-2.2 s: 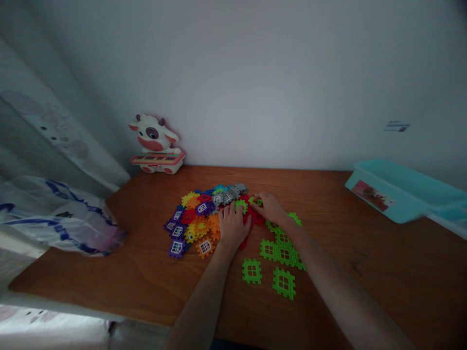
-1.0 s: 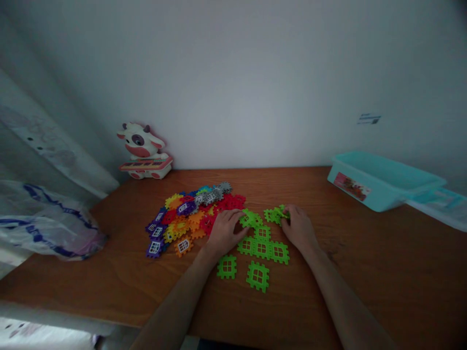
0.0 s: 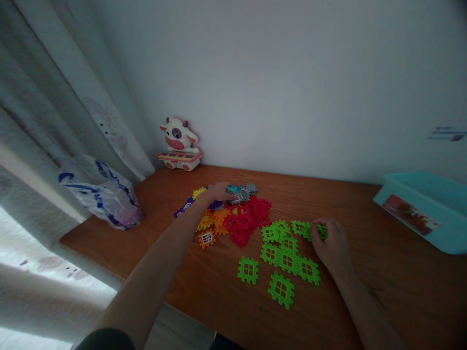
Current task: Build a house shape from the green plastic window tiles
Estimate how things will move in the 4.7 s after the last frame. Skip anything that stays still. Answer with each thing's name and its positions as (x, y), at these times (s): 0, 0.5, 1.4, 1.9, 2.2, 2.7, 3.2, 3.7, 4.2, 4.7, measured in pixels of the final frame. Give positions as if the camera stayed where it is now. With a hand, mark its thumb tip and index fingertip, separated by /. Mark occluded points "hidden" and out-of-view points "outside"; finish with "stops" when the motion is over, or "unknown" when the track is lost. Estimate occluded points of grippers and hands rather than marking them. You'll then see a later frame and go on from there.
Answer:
green window tile: (320, 231) (320, 233) (318, 232) (346, 235) stops
left hand: (237, 199)/(232, 188) (230, 189)/(227, 184) (264, 196)/(264, 194) (286, 236)/(288, 225) (279, 229)/(276, 217) (273, 226)/(272, 222) (293, 260)/(293, 241) (285, 241)/(285, 229) (286, 247)/(288, 232) (284, 241)/(284, 230)
right hand: (315, 226)/(314, 224) (314, 226)/(313, 225) (311, 225)/(311, 224) (295, 235)/(286, 228) (289, 241)/(286, 232) (302, 247)/(302, 243) (302, 233)/(308, 240) (305, 235)/(300, 228) (297, 237)/(295, 220) (299, 235)/(296, 231)

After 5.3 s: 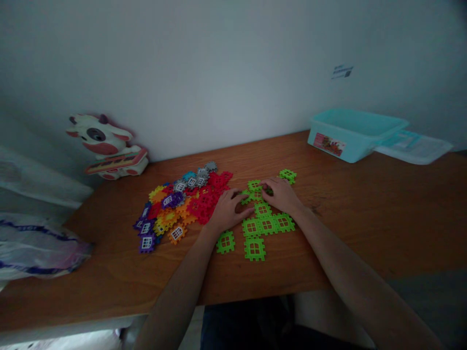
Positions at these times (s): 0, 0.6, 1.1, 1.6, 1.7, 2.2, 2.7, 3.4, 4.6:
green window tile: (245, 197) (246, 198) (248, 197) (248, 196) (248, 195) (249, 195) (249, 197) (250, 197) (232, 206)
left hand: (253, 209)/(249, 197) (249, 204)/(248, 198) (248, 205)/(250, 199) (248, 205)/(250, 198) (248, 205)/(250, 197) (247, 204)/(250, 197) (248, 204)/(250, 197) (248, 202)/(251, 193) (229, 192)/(234, 200)
right hand: (264, 190)/(259, 187) (262, 189)/(261, 185) (263, 194)/(263, 190) (263, 205)/(260, 194) (265, 205)/(260, 194) (265, 202)/(263, 199) (265, 201)/(263, 198) (262, 206)/(260, 201) (270, 183)/(267, 178)

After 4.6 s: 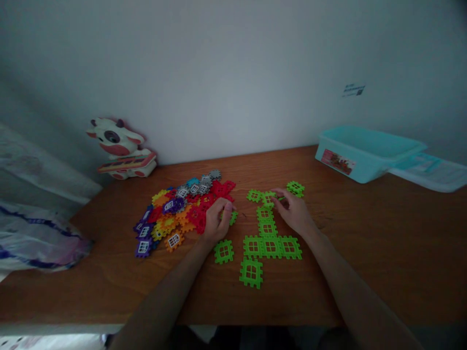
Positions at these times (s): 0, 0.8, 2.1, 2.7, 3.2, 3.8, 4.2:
green window tile: (251, 272) (251, 272) (251, 268) (254, 261) (256, 261) (251, 259) (250, 256)
green window tile: hidden (285, 196) (294, 220) (302, 246) (311, 260) (292, 257) (288, 252)
joined green window tiles: (271, 247) (270, 242) (268, 238) (268, 238) (268, 238) (264, 231) (262, 229)
left hand: (229, 203)/(233, 211) (274, 249)/(270, 236) (264, 271)/(258, 247) (258, 251)/(257, 244) (248, 251)/(251, 252) (249, 246)/(250, 251) (247, 244)/(248, 249)
right hand: (273, 197)/(270, 191) (273, 195)/(274, 189) (294, 210)/(290, 210) (296, 236)/(299, 237) (307, 248)/(307, 249) (289, 247)/(281, 235) (286, 242)/(284, 237)

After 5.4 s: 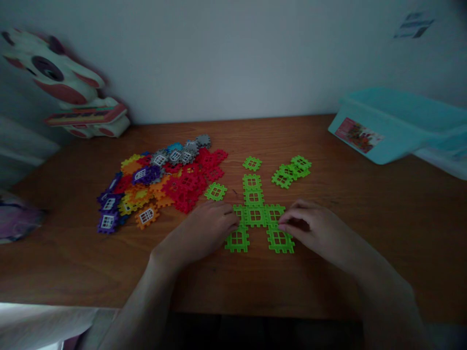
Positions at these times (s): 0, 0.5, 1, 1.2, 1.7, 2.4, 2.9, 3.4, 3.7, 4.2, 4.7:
green window tile: (215, 192) (218, 192) (218, 202) (214, 207) (210, 222) (211, 238) (212, 235) (212, 235) (213, 236) (215, 235) (213, 232)
green window tile: (282, 179) (282, 179) (296, 197) (305, 202) (309, 221) (304, 238) (311, 229) (304, 232) (304, 241) (299, 240) (299, 239)
left hand: (235, 225)/(235, 231) (214, 208)/(218, 200) (215, 212)/(220, 211) (216, 215)/(215, 213) (217, 230)/(213, 229) (217, 246)/(219, 244) (217, 243)/(220, 228) (219, 245)/(221, 226) (220, 247)/(222, 228) (222, 246)/(216, 245) (219, 239)/(219, 231)
right hand: (281, 224)/(280, 226) (286, 197)/(281, 187) (290, 198)/(289, 189) (296, 202)/(296, 195) (302, 228)/(301, 209) (305, 245)/(297, 225) (309, 234)/(306, 228) (307, 241)/(301, 223) (309, 250)/(303, 232) (305, 250)/(301, 235) (302, 248)/(300, 233)

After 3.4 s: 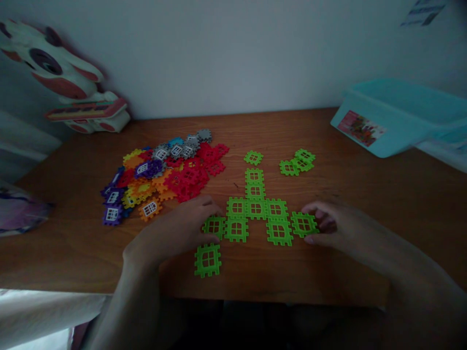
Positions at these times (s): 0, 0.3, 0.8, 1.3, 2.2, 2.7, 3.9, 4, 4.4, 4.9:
green window tile: (207, 260) (207, 260) (207, 260) (207, 260) (207, 260) (207, 260) (219, 275) (226, 272) (249, 221) (217, 196)
green window tile: (304, 224) (304, 233) (299, 232) (300, 231) (300, 225) (301, 226) stops
left hand: (221, 236)/(223, 218) (222, 238)/(224, 221) (224, 237)/(218, 236) (221, 231)/(221, 223) (229, 235)/(234, 213) (240, 231)/(246, 211) (225, 213)/(227, 211) (228, 215)/(230, 212) (243, 225)/(251, 205) (211, 193)/(213, 183)
right hand: (307, 233)/(301, 215) (309, 241)/(303, 224) (305, 241)/(301, 227) (302, 239)/(300, 225) (284, 232)/(276, 203) (281, 228)/(280, 204) (222, 291)/(220, 267) (230, 284)/(224, 261) (251, 233)/(242, 207) (285, 181)/(284, 168)

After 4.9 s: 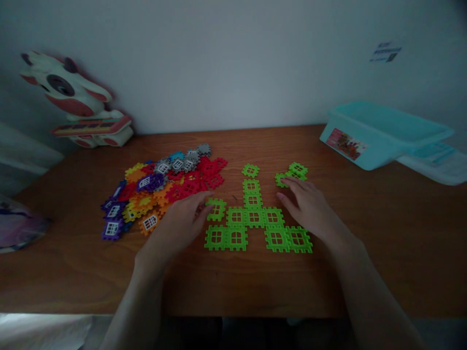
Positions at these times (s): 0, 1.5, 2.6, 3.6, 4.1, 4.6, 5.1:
green window tile: (283, 180) (290, 216) (289, 216) (296, 221) stops
left hand: (211, 205)/(213, 196) (225, 226)/(227, 232) (225, 226)/(224, 236) (242, 203)/(246, 195) (243, 179)/(251, 175) (244, 184)/(255, 179) (246, 184)/(256, 181)
right hand: (280, 193)/(279, 181) (287, 219)/(285, 220) (288, 220)/(285, 223) (290, 200)/(289, 207) (285, 182)/(284, 178) (258, 194)/(252, 191) (257, 193)/(255, 191)

